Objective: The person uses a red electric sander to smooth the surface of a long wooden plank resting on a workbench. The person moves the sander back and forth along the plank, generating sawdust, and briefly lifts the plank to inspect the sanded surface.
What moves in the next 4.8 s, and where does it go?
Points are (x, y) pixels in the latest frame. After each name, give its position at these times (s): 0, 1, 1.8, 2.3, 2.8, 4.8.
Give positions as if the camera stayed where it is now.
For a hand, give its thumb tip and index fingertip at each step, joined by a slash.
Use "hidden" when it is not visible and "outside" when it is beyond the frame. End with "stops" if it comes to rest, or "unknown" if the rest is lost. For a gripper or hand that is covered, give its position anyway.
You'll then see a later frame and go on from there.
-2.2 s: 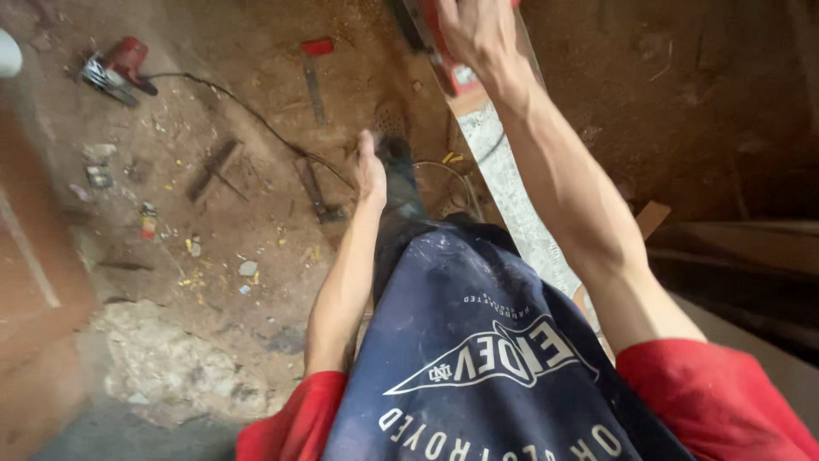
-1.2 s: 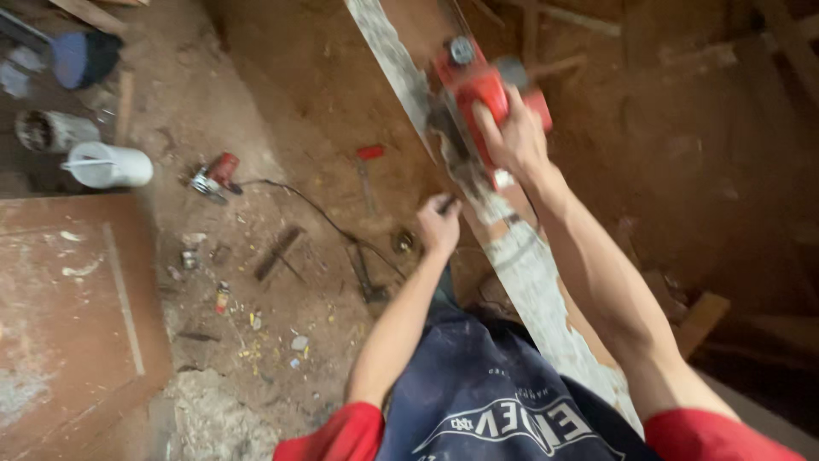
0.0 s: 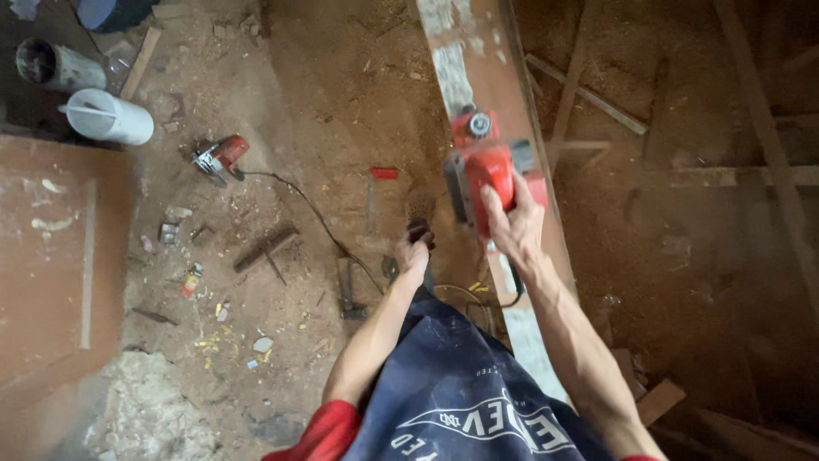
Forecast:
red electric planer: (490, 177) outside (447, 8) (465, 94) (432, 13) outside
black power cord: (480, 302) (469, 179) hidden hidden hidden (493, 103)
left hand: (429, 232)/(425, 225) (413, 174)/(413, 170) (396, 157)/(395, 154) (388, 131)/(388, 130) (383, 154)/(387, 158) (406, 21)/(406, 21)
right hand: (487, 191)/(508, 165) (444, 0)/outside (439, 11)/outside (460, 117)/(481, 94) (420, 27)/(446, 2) outside

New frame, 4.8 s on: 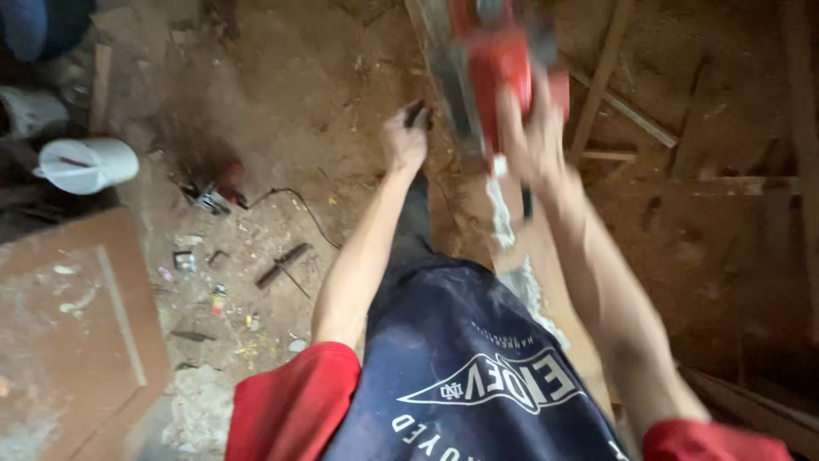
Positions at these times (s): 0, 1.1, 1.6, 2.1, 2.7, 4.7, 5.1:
red electric planer: (496, 77) (432, 37) (522, 286) (508, 262) outside outside (488, 140)
black power cord: (526, 205) (477, 150) hidden hidden (447, 139) (476, 112) (515, 272)
left hand: (425, 113)/(422, 105) (383, 197)/(387, 197) (552, 252)/(547, 238) (538, 225)/(525, 218) (352, 191)/(363, 192) (427, 80)/(426, 78) (445, 156)/(454, 166)
right hand: (507, 99)/(519, 70) (416, 6)/outside (523, 320)/(539, 289) (507, 286)/(528, 258) outside outside (495, 161)/(515, 118)

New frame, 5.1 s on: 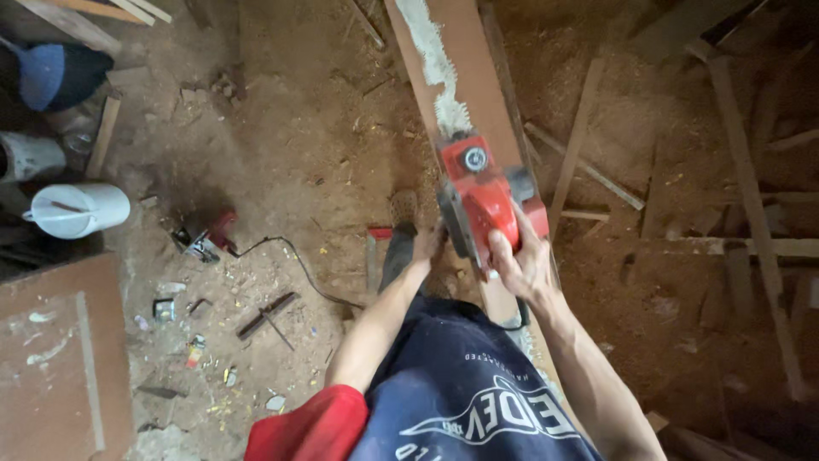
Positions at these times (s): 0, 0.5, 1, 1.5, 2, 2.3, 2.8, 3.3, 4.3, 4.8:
red electric planer: (488, 207) outside (417, 47) (460, 220) outside outside (560, 332) (552, 237) (498, 265) (507, 327)
black power cord: (509, 327) (446, 177) (474, 162) (441, 324) (417, 166) (439, 160) (481, 353) (454, 329) (461, 372) (469, 317)
left hand: (441, 214)/(448, 224) (426, 240)/(428, 239) (374, 236)/(383, 240) (394, 255)/(395, 259) (392, 228)/(398, 240) (389, 216)/(393, 226) (452, 300)/(444, 297) (433, 282)/(424, 286) (418, 321)/(418, 322) (412, 369)/(414, 369)
right hand: (494, 227)/(510, 189) outside (418, 44)/(430, 15) (464, 250)/(483, 216) outside outside (559, 361)/(581, 330) (546, 257)/(559, 226) (499, 284)/(515, 248) unknown

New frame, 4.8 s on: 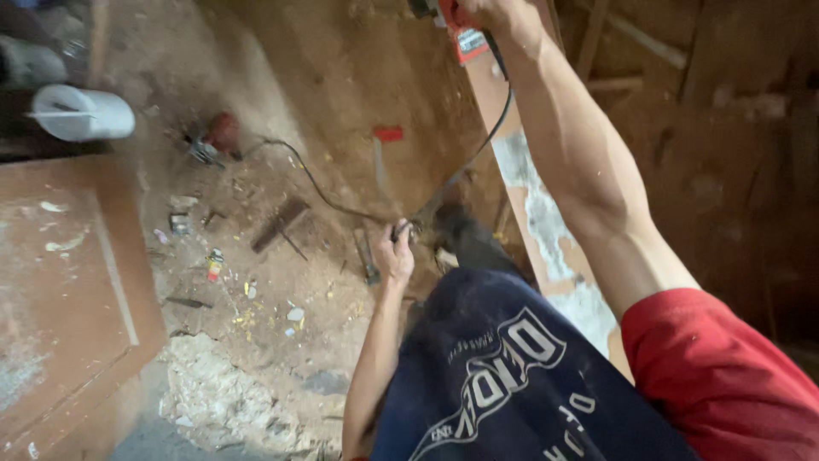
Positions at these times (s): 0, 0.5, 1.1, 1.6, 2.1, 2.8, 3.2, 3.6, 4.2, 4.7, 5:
red electric planer: (500, 118) (511, 194) (563, 336) (614, 412) outside outside outside outside outside outside outside
black power cord: (467, 164) (489, 318) (513, 441) (526, 399) outside outside outside outside outside outside outside
left hand: (405, 222)/(409, 227) (413, 290)/(414, 291) (456, 375)/(451, 371) (448, 379)/(444, 375) (539, 446)/(528, 439) (528, 457)/(522, 448) outside outside outside outside outside

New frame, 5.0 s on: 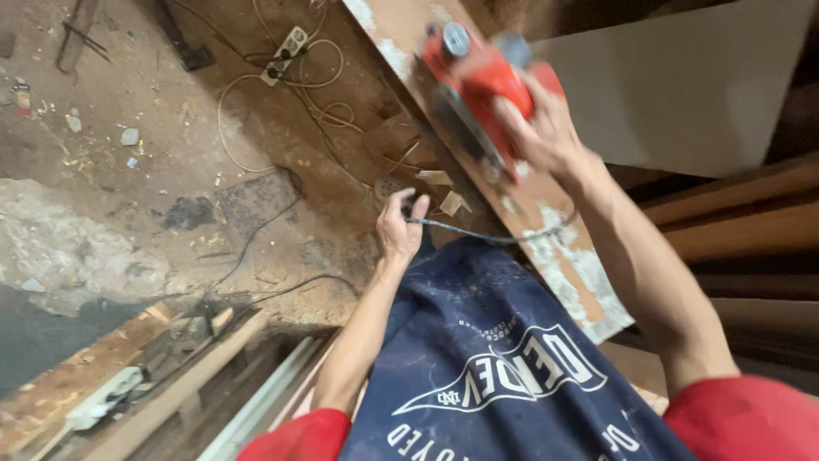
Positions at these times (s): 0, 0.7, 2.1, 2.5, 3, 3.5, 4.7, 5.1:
red electric planer: (486, 96) (567, 191) (724, 354) (647, 355) (583, 269) (687, 333) (667, 323) (656, 327)
long wooden plank with white paint patches: (429, 58) (429, 58) (429, 58) (429, 58) (429, 58) (429, 58) (454, 169) (558, 198)
black power cord: (486, 237) (565, 326) (744, 459) (702, 419) (650, 367) hidden (715, 427) (715, 427)
left hand: (426, 200)/(411, 191) (490, 254)/(482, 246) (551, 288)/(544, 285) (520, 302)/(533, 295) (519, 299)/(533, 289) (552, 308)/(546, 292) (596, 407)/(579, 362) outside
right hand: (497, 106)/(498, 71) (575, 198)/(579, 166) (758, 378)/(713, 355) (670, 379)/(648, 371) (589, 266)/(566, 251) (689, 342)/(689, 332) (660, 324)/(656, 309) (648, 331)/(643, 316)

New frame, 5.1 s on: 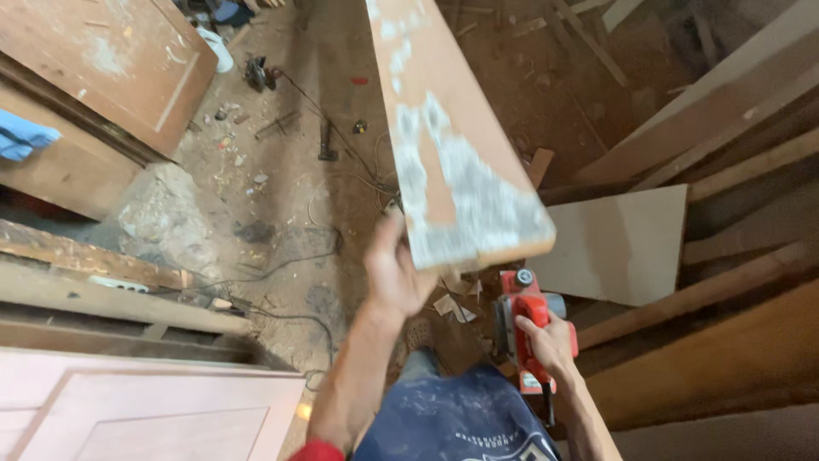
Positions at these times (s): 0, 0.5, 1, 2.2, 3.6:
red electric planer: (530, 323) (538, 333) (541, 344) (563, 335) hidden
long wooden plank with white paint patches: (442, 115) (437, 60) (534, 27) (484, 236) (498, 277)
black power cord: (549, 410) (549, 410) (549, 410) (555, 432) (496, 273)
left hand: (396, 215)/(440, 202) (354, 133)/(397, 106) (431, 84)/(477, 58) (464, 291)/(486, 294) (411, 303)/(419, 318)
right hand: (521, 319)/(523, 315) (525, 326)/(529, 324) (535, 336)/(538, 333) (585, 353)/(572, 358) unknown

